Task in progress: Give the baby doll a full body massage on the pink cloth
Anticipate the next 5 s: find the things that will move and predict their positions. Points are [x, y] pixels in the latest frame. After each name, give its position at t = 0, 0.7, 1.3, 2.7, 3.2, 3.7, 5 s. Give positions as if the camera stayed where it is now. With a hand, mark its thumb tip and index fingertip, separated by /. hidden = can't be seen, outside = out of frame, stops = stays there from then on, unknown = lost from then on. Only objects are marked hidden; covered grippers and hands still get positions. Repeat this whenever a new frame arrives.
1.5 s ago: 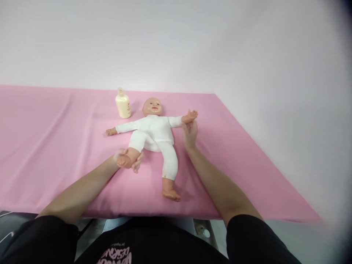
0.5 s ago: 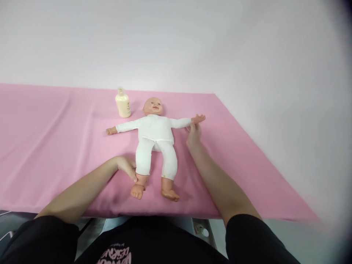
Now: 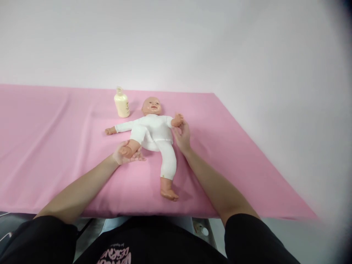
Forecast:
left hand: [128, 140]/[136, 151] [134, 149]/[144, 159] [124, 175]/[136, 182] [128, 188]/[138, 186] [137, 138]/[144, 149] [132, 157]/[143, 167] [139, 138]/[146, 148]

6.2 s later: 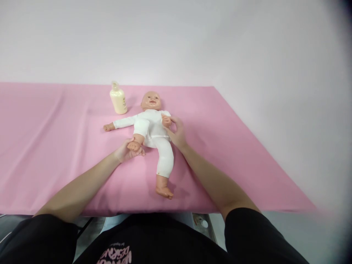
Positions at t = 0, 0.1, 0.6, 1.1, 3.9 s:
left hand: [136, 135]/[139, 147] [137, 135]/[138, 149] [133, 155]/[144, 162] [136, 183]/[143, 180] [192, 111]/[190, 120]
right hand: [164, 127]/[167, 118] [162, 129]/[161, 123] [166, 125]/[169, 117] [189, 116]/[197, 109] [191, 113]/[191, 112]

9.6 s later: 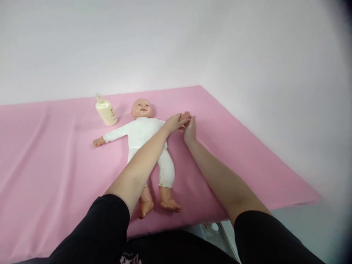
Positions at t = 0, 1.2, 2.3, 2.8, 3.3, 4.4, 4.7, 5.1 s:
left hand: [189, 119]/[183, 122] [185, 114]/[186, 122] [184, 114]/[186, 121] [183, 114]/[185, 122] [187, 117]/[185, 124] [184, 111]/[187, 121] [184, 112]/[185, 122] [180, 110]/[185, 118]
right hand: [194, 114]/[184, 113] [190, 115]/[183, 114] [188, 115]/[183, 119] [185, 115]/[183, 119] [190, 116]/[185, 114] [185, 115]/[178, 114] [189, 114]/[178, 115] [182, 116]/[179, 112]

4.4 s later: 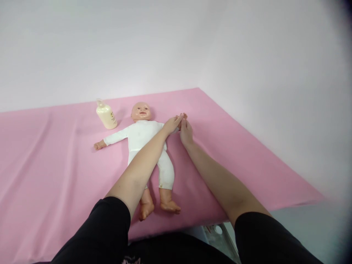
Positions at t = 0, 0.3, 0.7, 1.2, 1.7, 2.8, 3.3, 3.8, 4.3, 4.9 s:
left hand: [183, 114]/[186, 123] [183, 114]/[184, 125] [179, 113]/[184, 120] [185, 117]/[186, 122] [181, 116]/[183, 122] [105, 137]/[113, 136] [114, 136]/[110, 135] [127, 143]/[126, 138] [125, 146]/[132, 140] [127, 142]/[122, 131]
right hand: [184, 117]/[177, 116] [187, 116]/[178, 118] [181, 118]/[178, 115] [184, 117]/[177, 117] [180, 119]/[181, 115] [178, 125]/[190, 118] [165, 126]/[169, 111] [123, 145]/[117, 145] [127, 145]/[123, 146] [128, 144]/[119, 141]

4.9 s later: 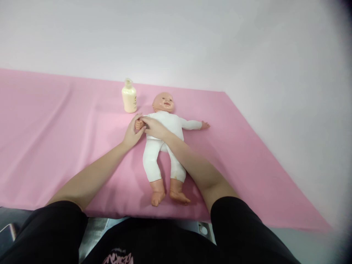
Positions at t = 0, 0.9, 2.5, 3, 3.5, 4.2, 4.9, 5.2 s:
left hand: [146, 127]/[143, 115] [146, 127]/[145, 122] [146, 137]/[148, 137] [157, 163]/[164, 167] [165, 185]/[179, 179] [161, 175]/[172, 176] [162, 180]/[168, 174] [163, 179]/[170, 175]
right hand: [145, 129]/[137, 124] [145, 129]/[138, 124] [167, 171]/[147, 162] [165, 214]/[150, 197] [170, 216]/[165, 204] [171, 204]/[159, 191] [165, 196]/[159, 193] [166, 197]/[158, 192]

